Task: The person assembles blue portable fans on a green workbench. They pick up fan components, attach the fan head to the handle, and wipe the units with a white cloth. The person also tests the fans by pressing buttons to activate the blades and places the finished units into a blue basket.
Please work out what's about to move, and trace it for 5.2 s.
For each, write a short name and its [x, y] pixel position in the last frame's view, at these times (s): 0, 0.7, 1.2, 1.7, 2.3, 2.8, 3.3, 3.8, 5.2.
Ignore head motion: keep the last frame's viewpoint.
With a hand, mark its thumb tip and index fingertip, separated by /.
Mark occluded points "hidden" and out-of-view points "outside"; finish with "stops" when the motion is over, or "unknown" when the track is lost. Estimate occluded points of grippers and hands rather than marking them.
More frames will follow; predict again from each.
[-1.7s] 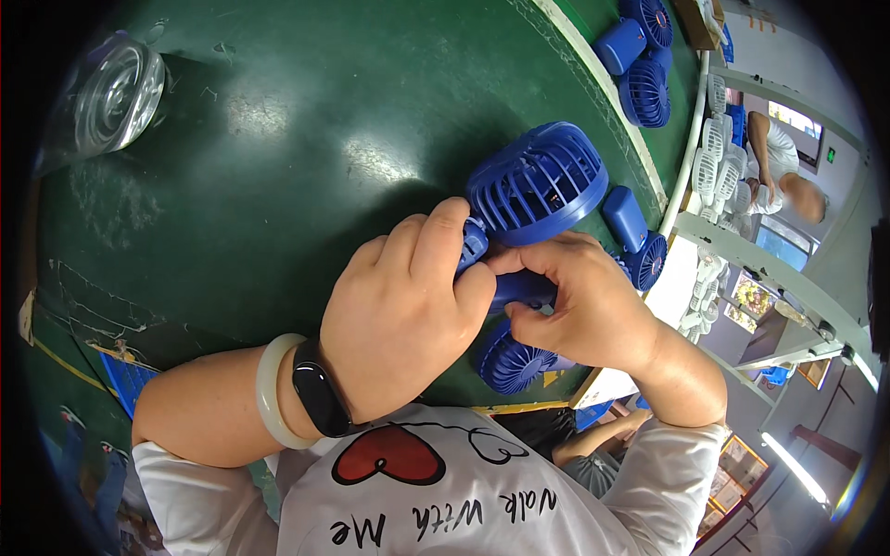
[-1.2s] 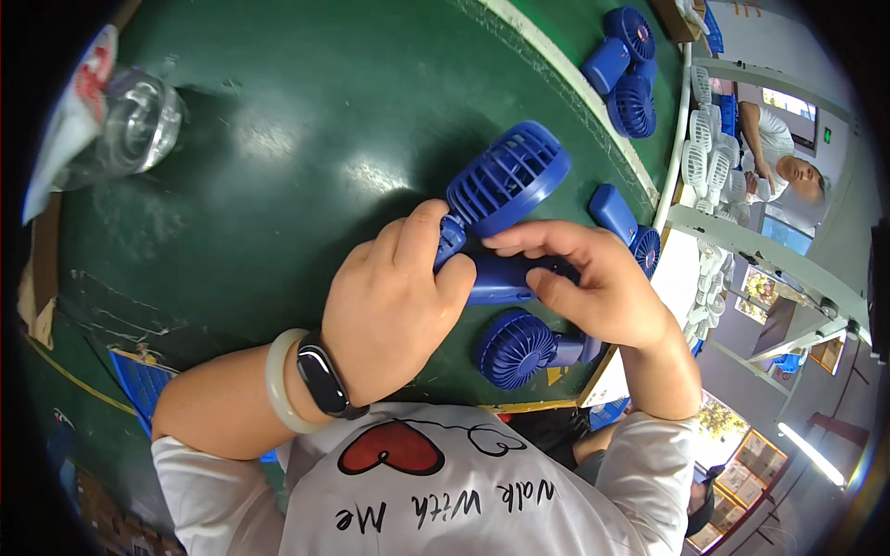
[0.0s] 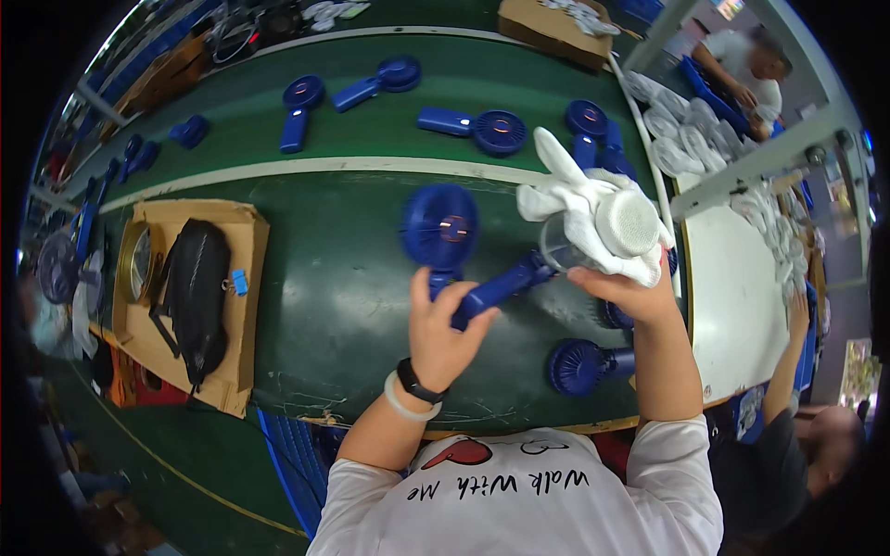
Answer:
clear bottle with white cloth: [601, 229] [562, 260] [552, 260] [519, 276] [435, 311] [340, 266] [308, 268] stops
blue handheld fan: [441, 247] [425, 270] [406, 259] [353, 275] [346, 259] [226, 342] [375, 261] [529, 250] [462, 266]
blue handheld fan: [521, 275] [473, 321] [457, 317] [437, 279] [392, 304] [283, 262] [486, 238] [586, 245] [562, 241]
left hand: [489, 312]/[473, 287] [474, 321]/[469, 294] [459, 321]/[456, 293] [417, 331]/[398, 305] [401, 320]/[372, 298] [225, 371]/[242, 320] [477, 299]/[433, 275] [552, 313]/[545, 290] [507, 321]/[505, 284]
right hand: [576, 279]/[593, 197] [530, 290]/[520, 264] [523, 302]/[514, 275] [515, 312]/[517, 250] [467, 318]/[444, 275] [341, 282]/[328, 236] [541, 265]/[480, 246] [579, 304]/[567, 243] [548, 280]/[546, 252]

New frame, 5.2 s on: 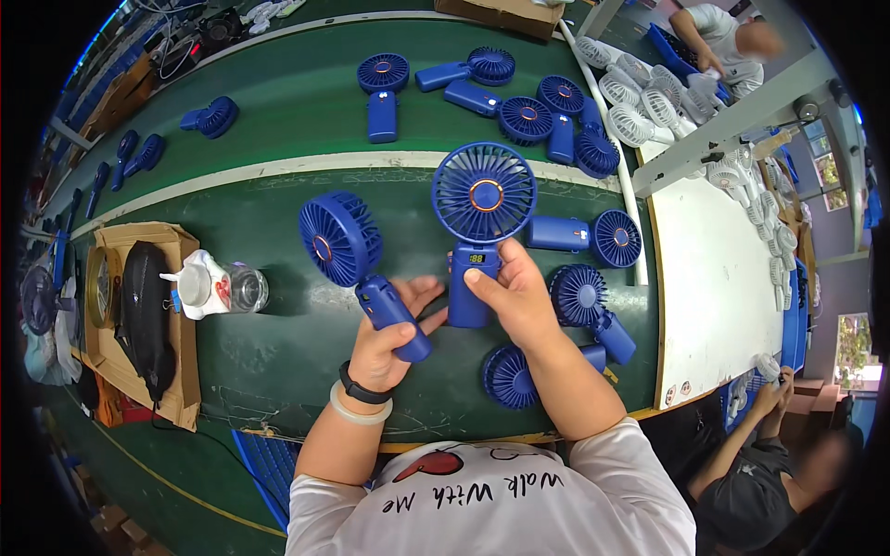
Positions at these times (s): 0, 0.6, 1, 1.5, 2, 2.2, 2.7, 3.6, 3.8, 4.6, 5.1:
blue handheld fan: [362, 271] [338, 266] [304, 263] [311, 266] [313, 271] [310, 273] [299, 278] [380, 228] [389, 243] [484, 265] [694, 260]
blue handheld fan: [480, 229] [389, 256] [354, 242] [353, 241] [356, 241] [349, 242] [345, 254] [434, 235] [459, 246] [508, 276] [699, 277]
blue handheld fan: [381, 93] [407, 87] [381, 136] [413, 189] [426, 195] [428, 197] [390, 212] [485, 248] [514, 263] [548, 294] [729, 308]
left hand: [414, 330]/[416, 285] [380, 342]/[404, 265] [351, 338]/[376, 260] [350, 331]/[375, 253] [371, 335]/[384, 250] [369, 335]/[384, 253] [357, 349]/[394, 263] [475, 385]/[394, 281] [431, 353]/[381, 277] [435, 356]/[436, 358] [395, 293]/[376, 299]
right hand: [464, 278]/[464, 244] [394, 128]/[430, 104] [452, 153]/[393, 159] [437, 232]/[427, 206] [440, 245]/[434, 208] [438, 243]/[436, 203] [426, 303]/[417, 223] [506, 296]/[426, 250] [557, 293]/[436, 246] [550, 341]/[468, 304] [722, 337]/[679, 274]

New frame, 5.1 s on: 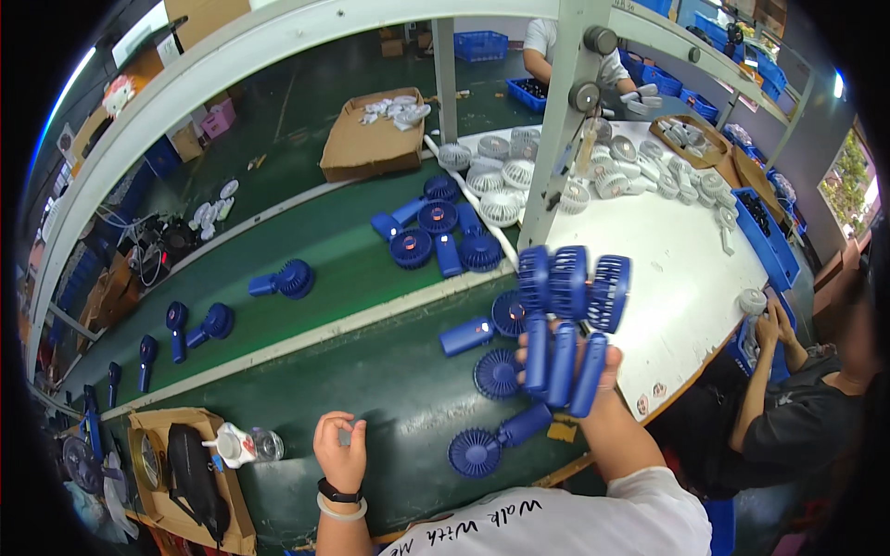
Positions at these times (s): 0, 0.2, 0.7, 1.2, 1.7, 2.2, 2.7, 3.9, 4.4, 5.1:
blue handheld fan: [535, 314] [618, 264] [649, 263] [634, 256] [638, 218] [656, 228] stops
blue handheld fan: [566, 317] [634, 267] [638, 271] [624, 270] [624, 225] [638, 233] stops
blue handheld fan: [599, 327] [655, 280] [630, 302] [618, 297] [615, 243] stops
blue handheld fan: [402, 240] [402, 240] [397, 245] [384, 267] [355, 324] [344, 370] [307, 393] stops
blue handheld fan: [476, 243] [476, 243] [476, 243] [476, 243] [476, 243] [476, 243] [479, 242] [361, 358] [358, 352] [354, 360]
blue handheld fan: [441, 234] [441, 234] [441, 234] [441, 234] [441, 234] [441, 234] [441, 234] [441, 234] [465, 236] [420, 355]
left hand: [361, 423]/[347, 430] [372, 374]/[359, 378] [372, 241]/[376, 225] [364, 273]/[373, 253] [344, 352]/[366, 341] [328, 398]/[343, 384] [326, 434]/[282, 408] [363, 395]/[377, 373] [364, 393]/[377, 367] [375, 392]/[370, 366]
right hand: [616, 349]/[551, 323] [661, 289]/[620, 273] [625, 325]/[641, 300] [627, 318]/[641, 286] [622, 259]/[645, 233] [520, 279]/[519, 254] [482, 273]/[491, 230] [469, 301]/[472, 292] [476, 263]/[491, 244] [471, 360]/[445, 335]

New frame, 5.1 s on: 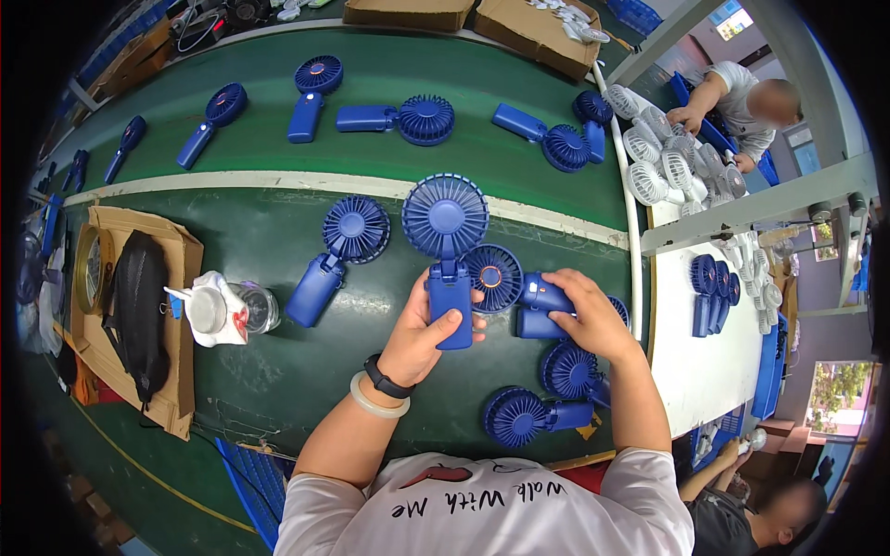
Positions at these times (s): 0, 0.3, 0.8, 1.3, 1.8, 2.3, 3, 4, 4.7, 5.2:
blue handheld fan: [446, 253] [442, 249] [429, 240] [410, 259] [418, 256] [421, 253] [418, 254] [381, 244] [380, 259] [381, 266]
blue handheld fan: [515, 284] [511, 294] [492, 293] stops
blue handheld fan: [403, 120] [403, 120] [403, 120] [403, 120] [449, 143] [505, 169] [553, 217] [546, 233] [504, 226] [497, 229]
left hand: [459, 309]/[453, 267] [427, 299]/[447, 263] [406, 289]/[438, 258] [448, 305]/[423, 257] [434, 293]/[428, 258] [438, 292]/[429, 254] [437, 290]/[426, 252] [423, 284]/[393, 248] [440, 329]/[431, 266] [445, 333]/[435, 273]
right hand: [556, 316]/[549, 276] [565, 331]/[547, 298] [462, 290]/[460, 287] [517, 141]/[513, 126] [443, 138]/[452, 115] [538, 194]/[544, 166] [574, 257]/[590, 219] [562, 266]/[518, 244] [495, 273]/[496, 227] [491, 273]/[494, 226]

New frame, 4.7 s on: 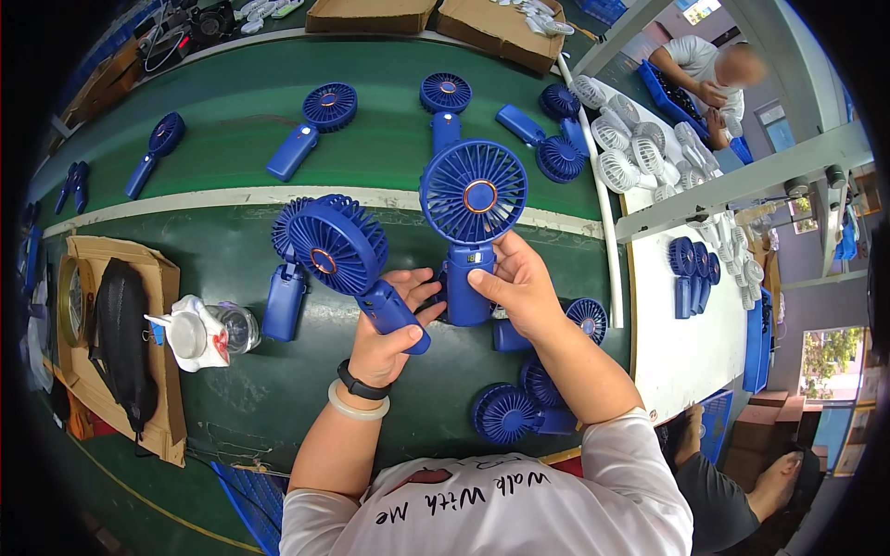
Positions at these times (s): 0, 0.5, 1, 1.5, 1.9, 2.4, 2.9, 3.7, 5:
blue handheld fan: [355, 268] [355, 275] [346, 268] [352, 276] [356, 275] [353, 274] [353, 281] [357, 295] [564, 304]
blue handheld fan: [473, 227] [467, 230] [382, 244] [392, 256] [396, 257] [399, 255] [404, 256] [405, 264] [609, 318]
blue handheld fan: [445, 108] [445, 108] [445, 108] [467, 127] [460, 227] [488, 223] [497, 238] [494, 242] [654, 346]
left hand: [420, 333]/[406, 271] [425, 337]/[410, 278] [387, 337]/[392, 263] [397, 355]/[401, 265] [403, 351]/[400, 265] [400, 346]/[402, 270] [405, 357]/[419, 276] [423, 360]/[430, 272] [515, 400]/[551, 385]
right hand: [470, 273]/[469, 227] [466, 273]/[466, 226] [463, 201]/[463, 177] [488, 143]/[485, 145] [556, 271]/[485, 247] [538, 249]/[475, 254] [484, 287]/[476, 255] [461, 290]/[463, 245] [640, 364]/[573, 322]

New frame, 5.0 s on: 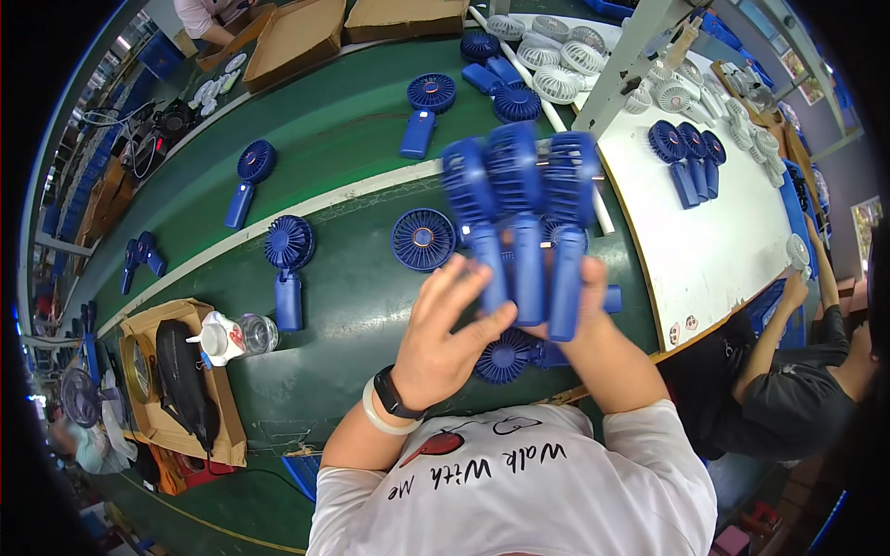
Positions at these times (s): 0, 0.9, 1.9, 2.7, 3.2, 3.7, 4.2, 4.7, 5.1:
blue handheld fan: [476, 220] [598, 234] [691, 177] [674, 167] stops
blue handheld fan: [442, 239] [442, 239] [411, 204] [403, 212] [388, 236] [385, 235] [383, 237] [386, 235] [376, 230]
blue handheld fan: [519, 215] [623, 242] [676, 189] [663, 181] stops
blue handheld fan: [569, 225] [654, 259] [668, 212] [661, 208] stops
blue handheld fan: [426, 111] [426, 111] [426, 111] [426, 111] [491, 102] [514, 186] [505, 192] [503, 193] [499, 213]
left hand: [482, 331]/[504, 305] [579, 326]/[590, 319] [436, 237]/[453, 214] [391, 261]/[417, 240] [426, 265]/[406, 239] [411, 260]/[398, 235] [412, 263]/[399, 237] [412, 262]/[400, 237] [423, 272]/[406, 246]
right hand: [597, 258]/[510, 236] [637, 319]/[603, 255] [683, 237]/[703, 200] [478, 157]/[469, 134] [473, 129]/[486, 105] [481, 199]/[447, 191] [487, 183]/[442, 195] [501, 173]/[445, 198] [462, 212]/[452, 200]

